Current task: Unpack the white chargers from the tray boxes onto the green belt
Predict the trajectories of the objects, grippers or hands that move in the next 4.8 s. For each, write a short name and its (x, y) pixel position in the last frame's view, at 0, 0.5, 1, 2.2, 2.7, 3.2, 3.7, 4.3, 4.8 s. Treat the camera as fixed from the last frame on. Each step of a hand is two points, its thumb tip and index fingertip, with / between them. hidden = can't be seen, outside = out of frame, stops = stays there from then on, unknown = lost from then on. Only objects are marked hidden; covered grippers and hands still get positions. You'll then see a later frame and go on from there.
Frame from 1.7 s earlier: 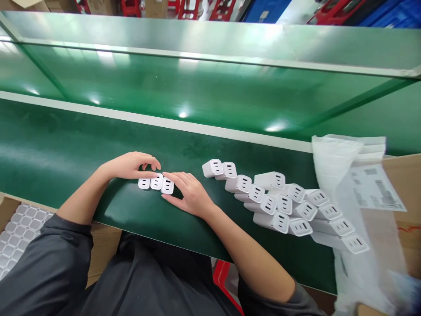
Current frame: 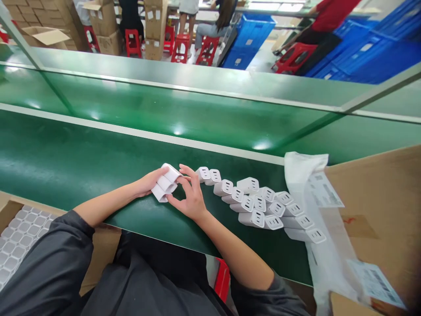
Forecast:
row of three white chargers: (166, 183) (148, 211) (61, 248) (50, 237) (54, 243) (61, 250) hidden hidden hidden
left hand: (171, 166)/(175, 177) (29, 217)/(55, 209) (37, 266)/(46, 255) (84, 240)/(83, 226) (75, 242)/(71, 230) (66, 254)/(65, 239) (70, 253)/(66, 236) (79, 253)/(83, 236) unknown
right hand: (169, 191)/(171, 180) (154, 215)/(148, 206) (66, 247)/(61, 241) (60, 226)/(45, 234) (64, 232)/(50, 243) (64, 253)/(68, 254) (67, 234)/(54, 246) (71, 224)/(66, 228) (101, 230)/(91, 230)

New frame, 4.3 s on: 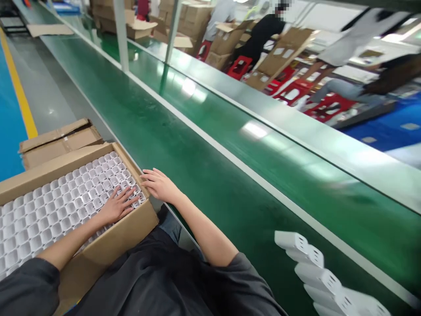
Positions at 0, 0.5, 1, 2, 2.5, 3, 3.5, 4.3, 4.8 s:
single white charger: (291, 241) (291, 241) (291, 241) (309, 247) hidden hidden hidden hidden hidden
row of four white chargers: hidden (325, 261) (325, 261) (344, 284) (364, 302) (382, 277) outside hidden outside
right hand: (147, 186)/(140, 186) (178, 213)/(166, 204) outside outside outside outside unknown

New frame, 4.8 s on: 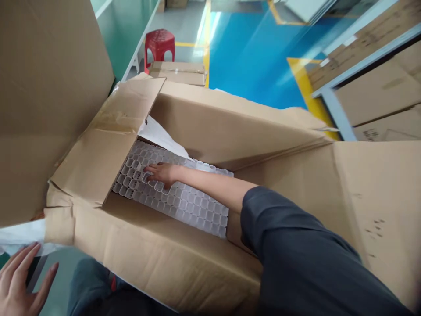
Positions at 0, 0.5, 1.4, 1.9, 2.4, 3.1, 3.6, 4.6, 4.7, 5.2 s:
row of four white chargers: (150, 178) (144, 195) (146, 198) (146, 198) (146, 198) hidden hidden hidden hidden hidden
right hand: (165, 187)/(148, 181) (155, 201)/(135, 194) (139, 191)/(140, 192) (141, 187)/(138, 187) (136, 193)/(135, 194) (143, 190)/(144, 192) (139, 245)/(114, 236) outside outside outside

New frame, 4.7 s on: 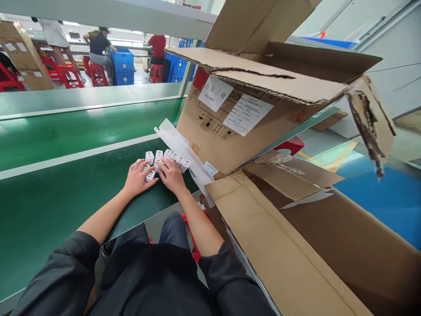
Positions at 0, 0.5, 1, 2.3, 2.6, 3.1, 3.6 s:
row of four white chargers: (151, 171) (155, 173) (153, 175) (144, 174) (141, 171) (145, 171) (233, 211)
left hand: (157, 178)/(155, 168) (156, 177)/(153, 165) (155, 181)/(150, 161) (150, 182)/(146, 167) (145, 173)/(143, 164) (140, 171)/(148, 163) (170, 215)/(174, 173)
right hand: (162, 169)/(156, 162) (162, 183)/(161, 167) (153, 184)/(156, 172) (152, 184)/(149, 170) (151, 185)/(149, 170) (143, 181)/(160, 157) (242, 203)/(226, 176)

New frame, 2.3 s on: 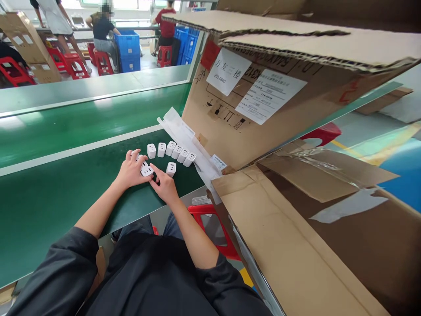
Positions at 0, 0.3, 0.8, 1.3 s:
row of four white chargers: (145, 168) (141, 165) (142, 166) (238, 212)
left hand: (151, 177)/(147, 161) (144, 168)/(143, 158) (135, 166)/(146, 157) (166, 214)/(173, 168)
right hand: (152, 178)/(149, 164) (151, 180)/(149, 164) (140, 176)/(159, 151) (249, 204)/(233, 172)

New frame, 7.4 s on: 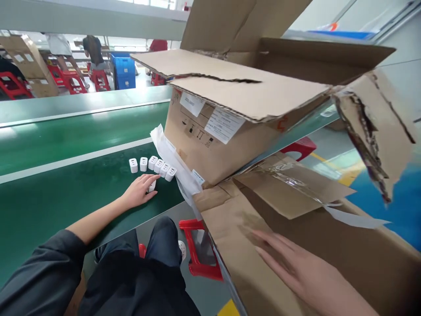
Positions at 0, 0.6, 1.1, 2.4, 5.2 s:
row of four white chargers: (144, 165) (134, 165) (140, 165) (140, 174) hidden
left hand: (156, 191)/(160, 176) (135, 172)/(135, 151) (144, 171)/(143, 157) (135, 153)/(150, 166) (169, 188)/(165, 179)

